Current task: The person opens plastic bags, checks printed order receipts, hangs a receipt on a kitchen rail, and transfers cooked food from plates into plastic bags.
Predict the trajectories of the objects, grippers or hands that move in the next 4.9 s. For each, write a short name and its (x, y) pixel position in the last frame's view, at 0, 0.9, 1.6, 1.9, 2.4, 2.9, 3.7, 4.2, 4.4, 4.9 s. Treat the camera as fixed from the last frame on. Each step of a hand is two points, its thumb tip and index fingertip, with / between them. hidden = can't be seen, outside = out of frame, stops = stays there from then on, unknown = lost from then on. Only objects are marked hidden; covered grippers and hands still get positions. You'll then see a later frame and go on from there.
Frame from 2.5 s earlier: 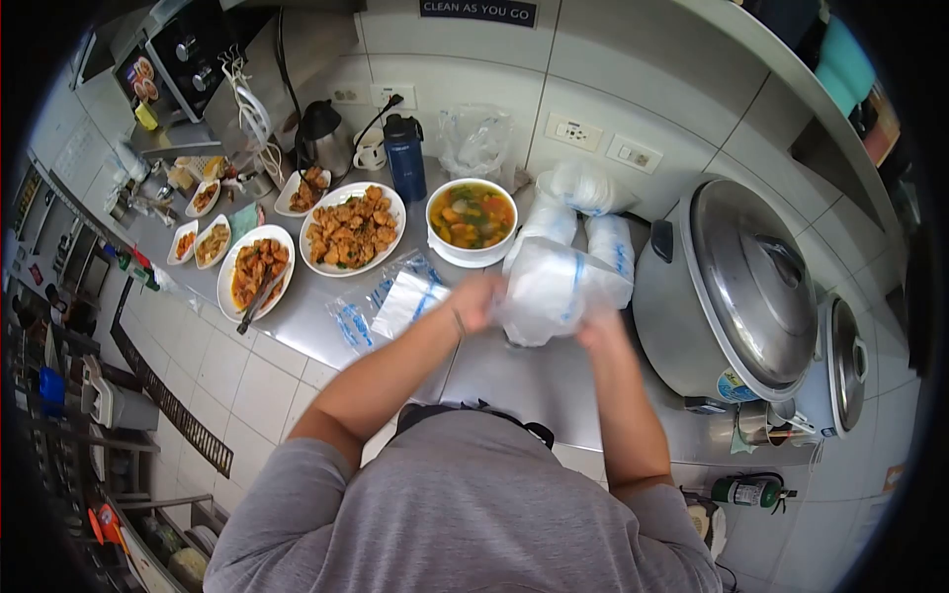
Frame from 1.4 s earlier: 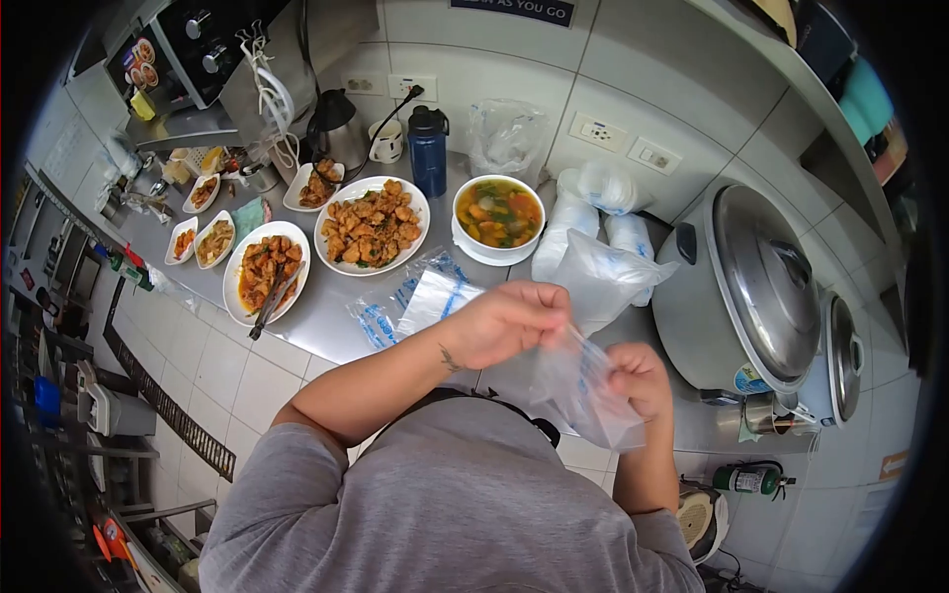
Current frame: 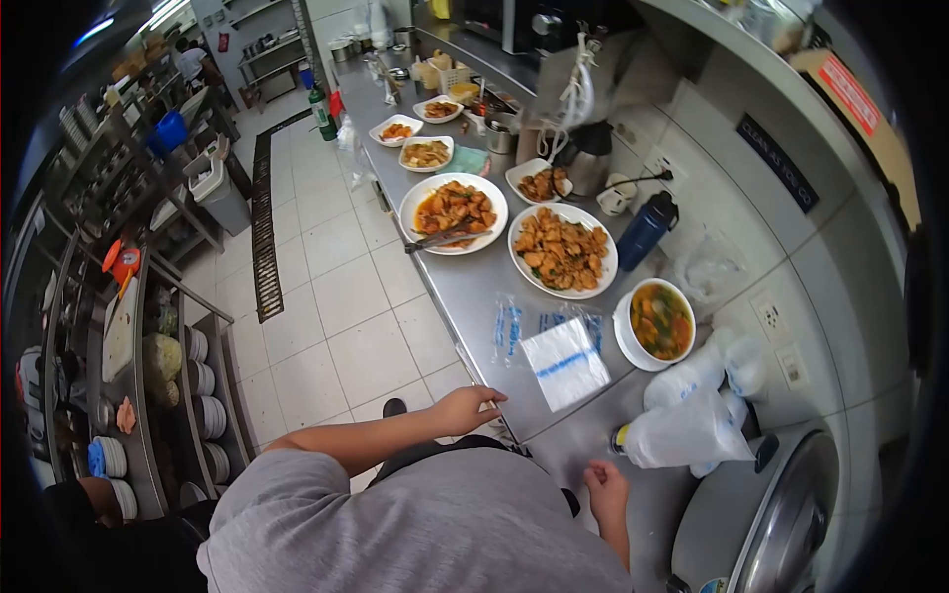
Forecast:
bunch of printed order receipts: hidden hidden hidden outside outside outside outside outside (336, 2) (334, 9)
left hand: (501, 414)/(506, 392) (263, 455)/(262, 459) (245, 87)/(267, 78) (246, 51)/(254, 45) (250, 37)/(251, 35) outside outside (330, 1)/outside (328, 3)/outside (325, 9)/outside
right hand: (588, 472)/(595, 462) (307, 283)/(313, 271) (317, 167)/(324, 168) (342, 144)/(346, 150) (363, 22)/(372, 20) outside outside outside outside outside

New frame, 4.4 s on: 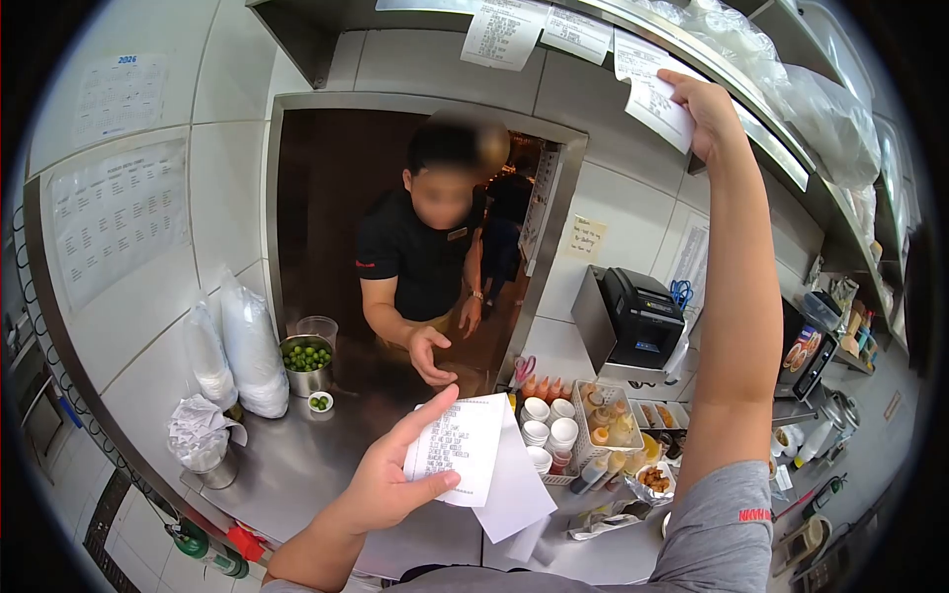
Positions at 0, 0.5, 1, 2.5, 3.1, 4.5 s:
bunch of printed order receipts: (463, 449) (449, 479) (394, 483) (577, 504) (573, 556) (558, 552)
single printed order receipt: (658, 107) (567, 232) (441, 349) hidden hidden hidden
short printed order slip: hidden hidden hidden (533, 498) (552, 523) (521, 515)
left hand: (461, 479)/(455, 396) (455, 508)/(422, 418) (398, 532)/(373, 458) (567, 512)/(569, 509) (535, 489)/(542, 494) (541, 524)/(544, 511)
right hand: (675, 93)/(656, 73) (583, 228)/(567, 223) (429, 325)/(437, 334) (601, 513)/(598, 503) (592, 548)/(589, 539) (578, 557)/(570, 548)

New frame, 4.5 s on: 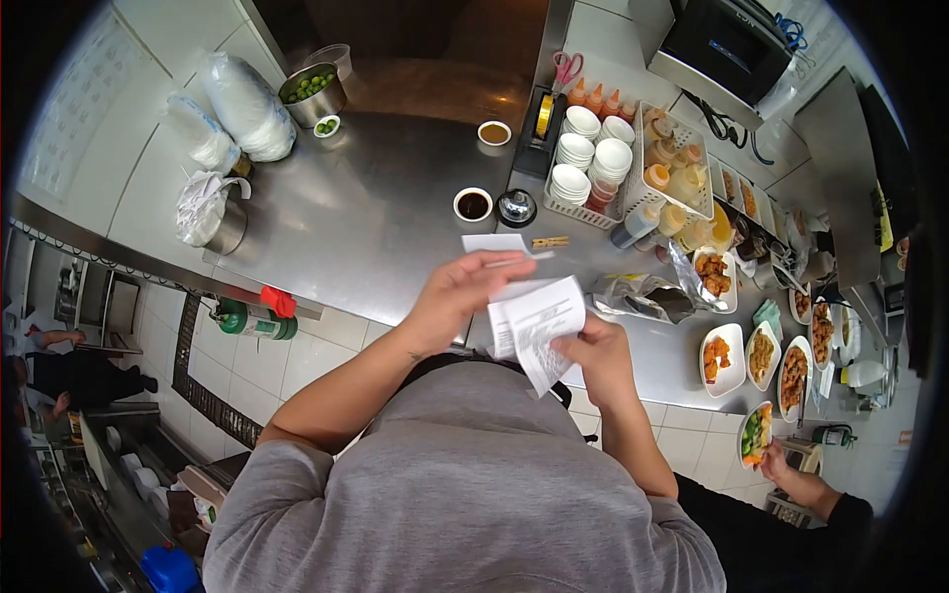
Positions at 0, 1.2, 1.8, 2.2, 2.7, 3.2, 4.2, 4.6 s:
bunch of printed order receipts: (538, 326) (470, 188) (475, 158) (435, 134) hidden hidden hidden hidden
short printed order slip: (501, 252) (414, 181) (346, 90) (323, 61) (323, 61) (323, 61) (323, 61) hidden
white printed order slip: hidden hidden hidden (407, 133) (369, 179) (277, 171) hidden hidden
left hand: (499, 272)/(518, 251) (371, 150)/(394, 157) (332, 37)/(322, 28) (403, 122)/(424, 127) (350, 177)/(362, 153) (261, 188)/(265, 158) (323, 230)/(333, 187) (339, 250)/(355, 216)
right hand: (556, 346)/(550, 326) (477, 194)/(483, 185) (477, 164)/(489, 159) (437, 143)/(444, 135) unknown

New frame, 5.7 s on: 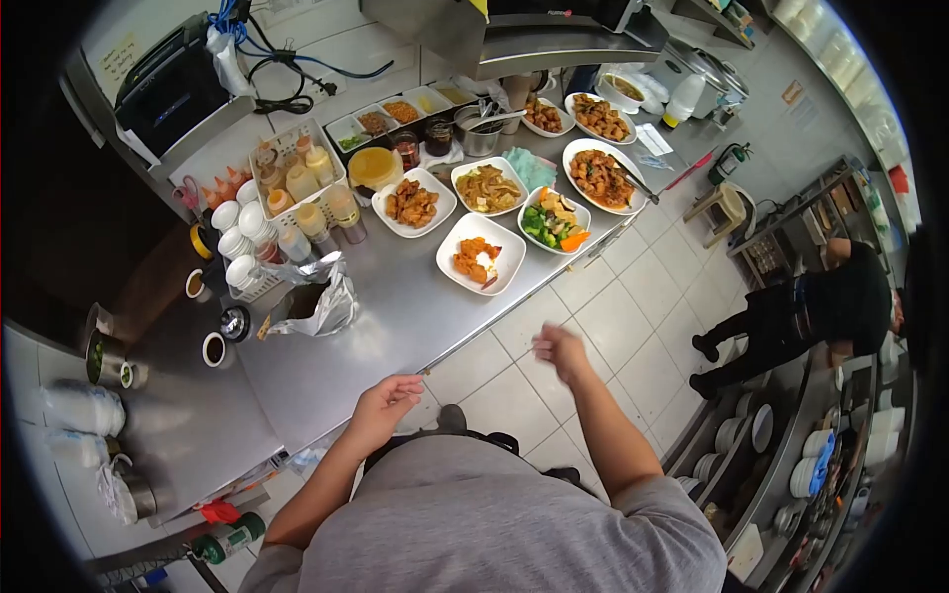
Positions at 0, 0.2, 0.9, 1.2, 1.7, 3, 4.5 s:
square plate of mixed vegetables: (555, 221) (553, 221) (523, 295) (355, 395) (271, 401) (278, 381) (278, 381)
left hand: (414, 399)/(419, 380) (414, 390)/(417, 371) (300, 418)/(302, 402) (259, 404)/(260, 392) (234, 433)/(253, 425) (303, 448)/(313, 431) (527, 265)/(522, 265)
right hand: (548, 325)/(544, 323) (569, 249)/(567, 246) (552, 327)/(541, 309) (376, 412)/(373, 395) (284, 357)/(280, 342) (454, 357)/(465, 351) (644, 353)/(645, 359)

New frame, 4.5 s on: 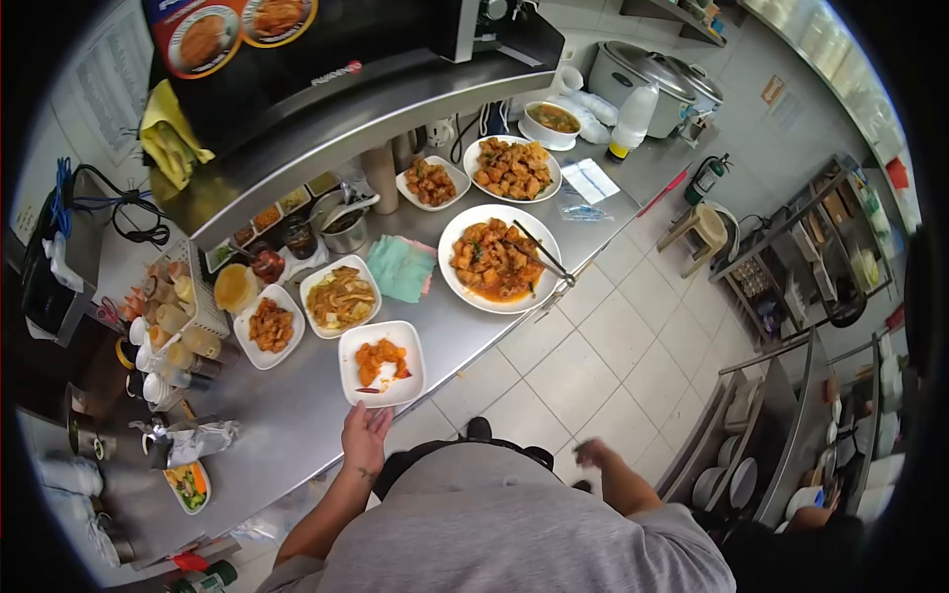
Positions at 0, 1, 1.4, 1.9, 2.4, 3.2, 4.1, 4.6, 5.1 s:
left hand: (364, 407)/(368, 400) (413, 233)/(398, 221) (486, 301)/(478, 302) (472, 339)/(473, 344) (437, 426)/(438, 422) (231, 584)/(227, 577) unknown
right hand: (569, 452)/(572, 456) (608, 196)/(602, 189) (551, 182)/(546, 188) (642, 119)/(626, 116) (654, 234)/(632, 236) (233, 560)/(235, 561) (118, 508)/(119, 503) (103, 531)/(103, 526) (75, 507)/(80, 503)

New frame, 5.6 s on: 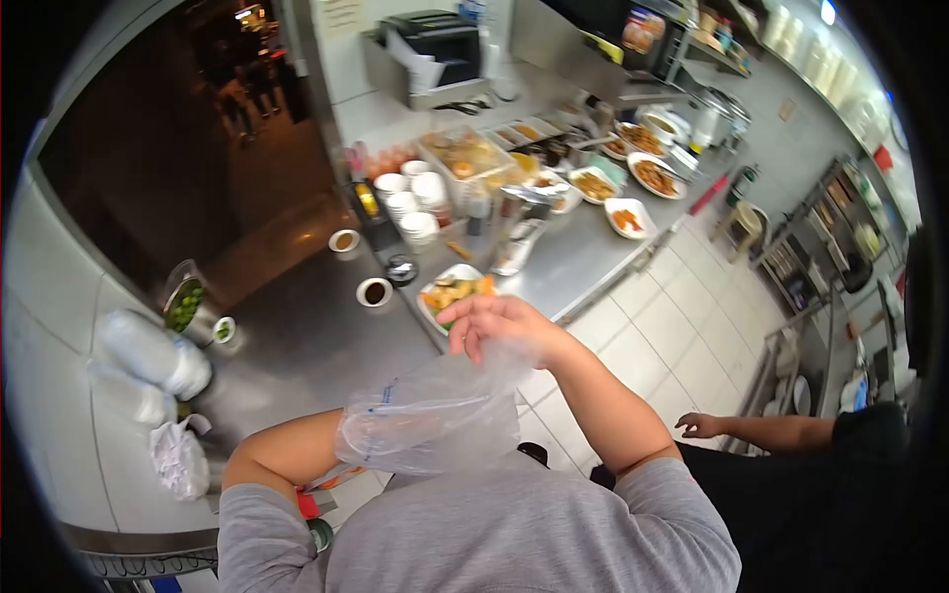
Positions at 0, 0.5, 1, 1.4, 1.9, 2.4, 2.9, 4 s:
large clear plastic bag: (433, 415) (616, 361) (572, 252) stops
clear plastic food bag: hidden hidden (668, 310) (634, 275) (628, 239) (636, 213) (645, 203) (640, 204)
square white plate with orange food: (629, 219) (629, 219) (629, 219) (629, 219) (631, 207) (643, 196) (645, 176) (658, 169)
left hand: (486, 426)/(484, 410) (654, 395)/(663, 374) (655, 300)/(648, 291) (608, 260)/(609, 255) (620, 219)/(612, 206) (627, 195)/(619, 174) (634, 181)/(628, 163) (644, 187)/(629, 174)
right hand: (470, 331)/(449, 332) (712, 333)/(710, 334) (689, 291)/(691, 284) (662, 246)/(663, 252) (653, 208)/(652, 207) (660, 195)/(653, 182) (667, 176)/(664, 167) (675, 169)/(672, 168)

